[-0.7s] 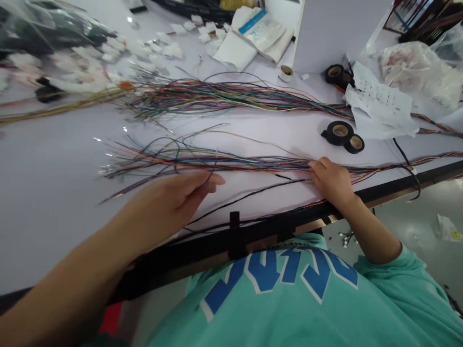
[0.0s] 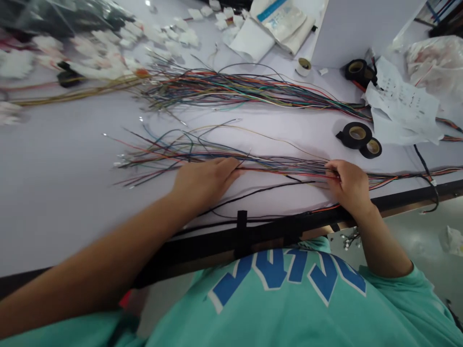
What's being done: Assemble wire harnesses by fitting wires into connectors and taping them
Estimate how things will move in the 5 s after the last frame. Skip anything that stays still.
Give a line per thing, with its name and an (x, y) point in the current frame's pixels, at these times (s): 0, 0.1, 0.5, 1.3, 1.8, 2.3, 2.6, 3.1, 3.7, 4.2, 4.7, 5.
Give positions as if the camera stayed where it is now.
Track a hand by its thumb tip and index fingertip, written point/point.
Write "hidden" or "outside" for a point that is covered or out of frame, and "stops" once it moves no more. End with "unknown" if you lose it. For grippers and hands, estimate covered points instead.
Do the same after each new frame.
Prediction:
multicoloured wire harness bundle: (246, 162) (246, 162) (251, 161) (254, 157) (245, 160) (253, 167) (215, 183) (199, 183) (242, 175) (254, 170) (249, 166) (249, 164)
left hand: (239, 170)/(232, 169) (239, 167)/(231, 167) (236, 165)/(231, 163) (225, 159)/(221, 155) (210, 153)/(207, 153) (137, 124)/(166, 124) (41, 158)/(19, 160) (43, 167)/(3, 169) (152, 199)/(162, 195) (170, 214)/(187, 242) (201, 232)/(214, 260) (207, 205)/(217, 231)
right hand: (324, 172)/(320, 170) (315, 176)/(314, 176) (361, 159)/(356, 166) (402, 146)/(396, 161) (452, 142)/(429, 166) (331, 164)/(341, 172) (282, 177)/(303, 183) (201, 170)/(210, 189) (163, 225)/(178, 221) (332, 188)/(327, 186) (340, 184)/(337, 182) (347, 180)/(342, 181)

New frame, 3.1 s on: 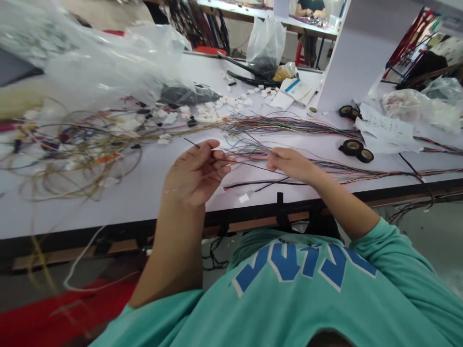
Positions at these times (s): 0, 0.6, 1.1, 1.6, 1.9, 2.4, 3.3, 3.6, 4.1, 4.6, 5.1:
multicoloured wire harness bundle: (264, 162) (282, 162) (288, 161) (283, 162) (282, 162) (288, 164) (289, 166) (267, 168) (255, 173) (250, 174) (257, 174)
left hand: (209, 151)/(214, 145) (245, 167)/(250, 165) (242, 185)/(261, 187) (264, 188)/(274, 196) (261, 181)/(272, 189) (302, 177)/(300, 173) (265, 163)/(272, 164) (229, 165)/(236, 165) (223, 166)/(222, 164) (205, 167)/(207, 166) (200, 165)/(208, 175)
right hand: (265, 156)/(270, 165) (240, 189)/(242, 193) (338, 179)/(334, 179) (344, 181)/(342, 182) (349, 177)/(346, 179) (319, 181)/(316, 181) (300, 142)/(299, 150) (254, 158)/(256, 168) (246, 164)/(247, 172) (246, 167)/(247, 176) (238, 175)/(235, 174)

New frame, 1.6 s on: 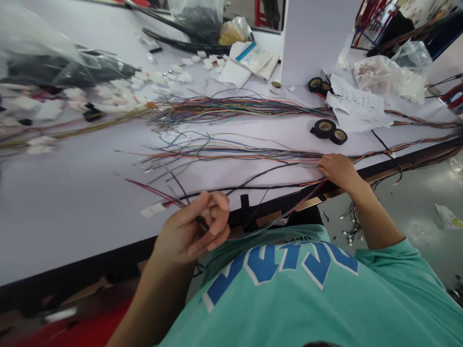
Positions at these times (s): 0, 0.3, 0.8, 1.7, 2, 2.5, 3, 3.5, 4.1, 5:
multicoloured wire harness bundle: (242, 156) (242, 156) (251, 158) (248, 163) (217, 169) (199, 179) (189, 182) (200, 181) (219, 172) (219, 179)
left hand: (213, 198)/(227, 209) (213, 186)/(225, 196) (269, 171)/(267, 166) (214, 162)/(223, 163) (157, 173)/(164, 173) (127, 183)/(130, 176) (87, 189)/(101, 184) (91, 183)/(114, 196) (84, 185)/(105, 199) (65, 174)/(93, 186)
right hand: (320, 167)/(318, 167) (324, 162)/(322, 165) (292, 172)/(289, 171) (256, 130)/(258, 140) (192, 158)/(202, 170) (186, 167)/(194, 175) (184, 173)/(194, 182) (169, 186)/(169, 184) (203, 124)/(206, 129) (194, 169)/(194, 173)

